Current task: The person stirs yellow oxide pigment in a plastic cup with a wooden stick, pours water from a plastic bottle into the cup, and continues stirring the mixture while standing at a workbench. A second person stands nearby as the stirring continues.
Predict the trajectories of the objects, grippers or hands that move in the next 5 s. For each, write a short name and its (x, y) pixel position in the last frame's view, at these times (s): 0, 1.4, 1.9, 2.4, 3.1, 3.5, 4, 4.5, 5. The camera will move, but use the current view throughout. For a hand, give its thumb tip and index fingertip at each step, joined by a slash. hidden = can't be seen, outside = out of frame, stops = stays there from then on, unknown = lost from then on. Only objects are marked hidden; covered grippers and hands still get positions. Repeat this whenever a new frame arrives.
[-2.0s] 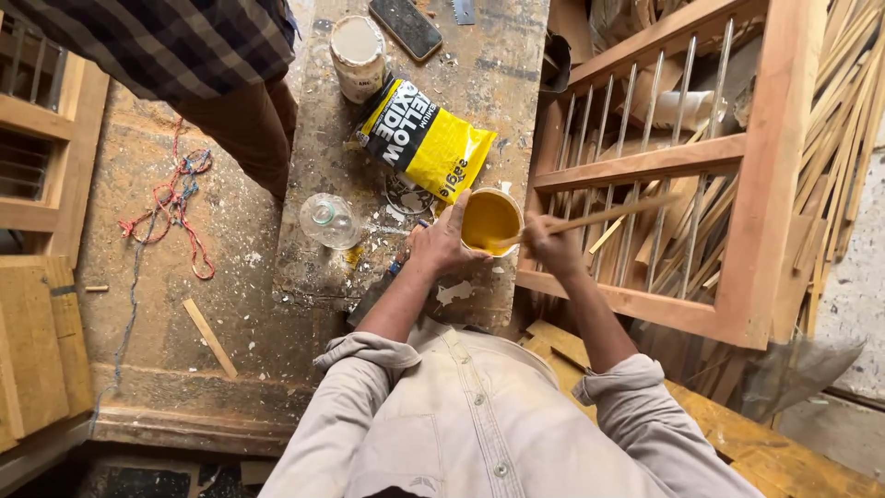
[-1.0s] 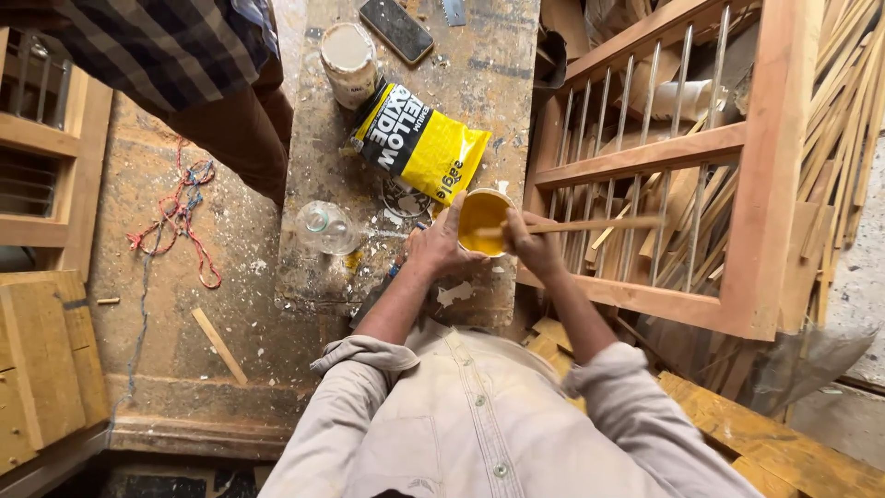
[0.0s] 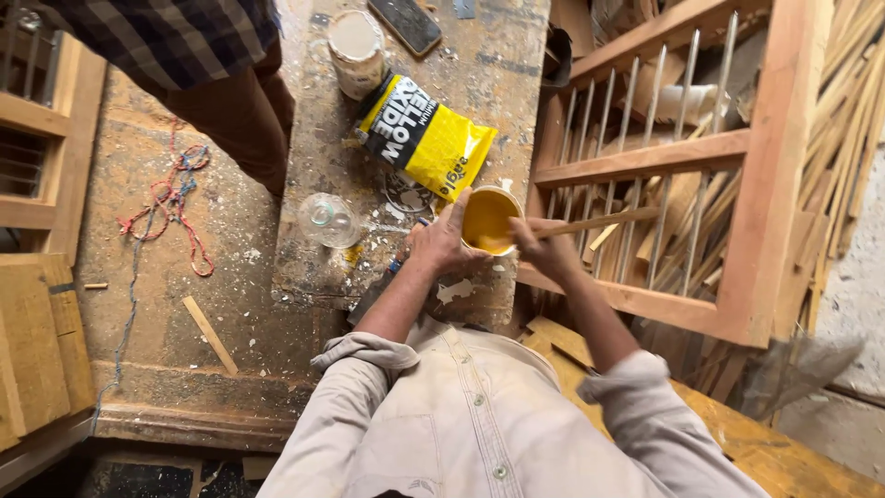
wooden stirring stick: (575, 225) (590, 224) (581, 229) (597, 223) (589, 210) (592, 219) (581, 225) (610, 218) (582, 228)
right hand: (513, 214)/(514, 237) (532, 202)/(519, 220) (525, 214)/(521, 237) (532, 206)/(531, 231) (537, 204)/(531, 225) (534, 200)/(524, 219) (522, 211)/(519, 237) (535, 204)/(530, 227) (525, 207)/(520, 230)

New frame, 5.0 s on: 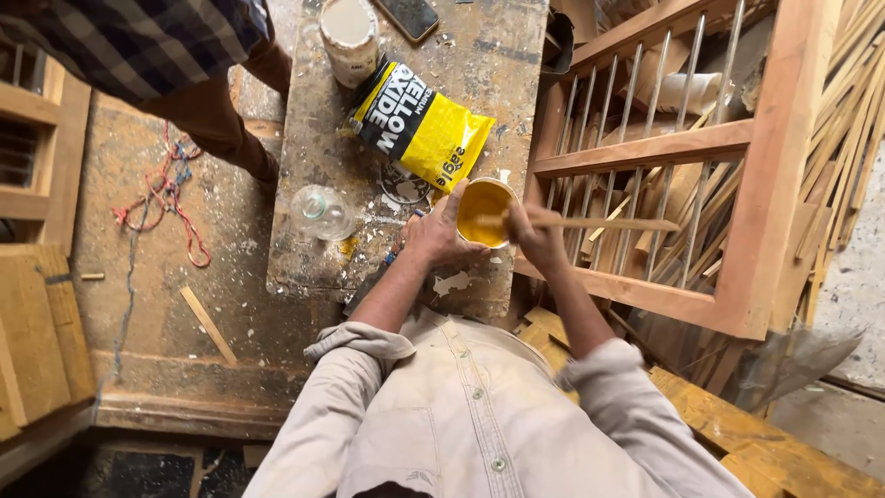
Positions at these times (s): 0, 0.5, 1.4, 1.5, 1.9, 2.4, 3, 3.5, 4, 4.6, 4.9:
wooden stirring stick: (581, 223) (593, 209) (574, 224) (594, 216) (588, 210) (576, 219) (599, 218) (577, 221) (602, 207) (560, 224) (576, 211)
right hand: (523, 201)/(518, 225) (531, 203)/(525, 224) (517, 207)/(514, 230) (527, 206)/(526, 228) (528, 198)/(523, 224) (522, 204)/(515, 223) (542, 195)/(536, 217) (522, 203)/(517, 224) (535, 201)/(532, 226) (520, 205)/(513, 222) (525, 193)/(518, 212)

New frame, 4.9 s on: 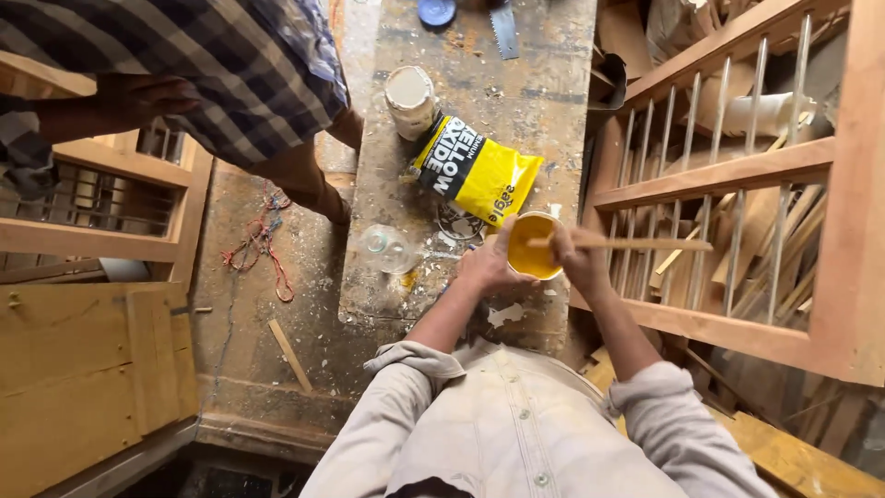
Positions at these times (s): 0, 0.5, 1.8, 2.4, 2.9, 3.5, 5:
wooden stirring stick: (619, 243) (631, 260) (627, 242) (634, 242) (621, 249) (627, 267) (652, 257)
right hand: (565, 228)/(560, 246) (564, 248)/(564, 271) (568, 221)/(559, 236) (565, 237)/(561, 259) (566, 224)/(557, 244) (563, 247)/(557, 271) (581, 239)/(573, 258)

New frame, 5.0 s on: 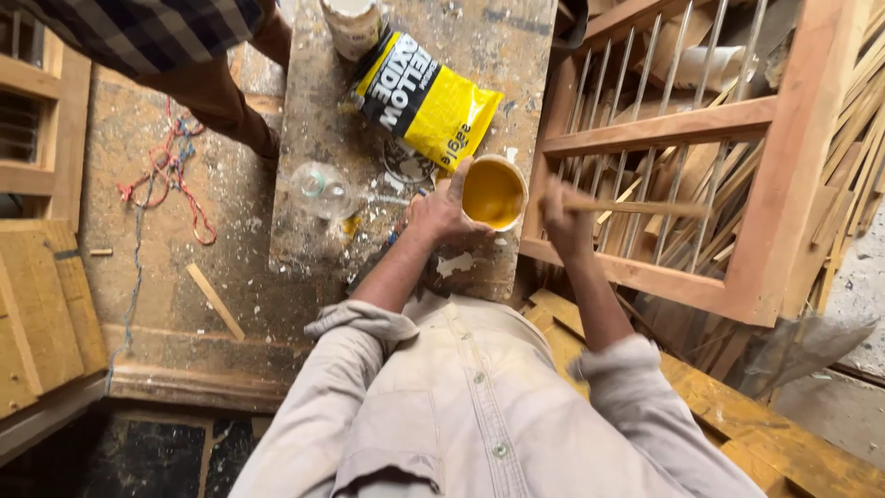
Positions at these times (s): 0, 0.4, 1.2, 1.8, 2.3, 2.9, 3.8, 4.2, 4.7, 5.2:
wooden stirring stick: (611, 206) (621, 198) (592, 213) (581, 218) (597, 178) (573, 196) (584, 214) (585, 211) (595, 202) (610, 194)
right hand: (543, 185)/(533, 205) (548, 181)/(539, 199) (529, 191)/(528, 217) (531, 195)/(523, 219) (539, 173)/(538, 200) (510, 178)/(509, 204) (517, 192)/(515, 215) (517, 189)/(513, 213) (531, 191)/(524, 210) (539, 173)/(532, 199)

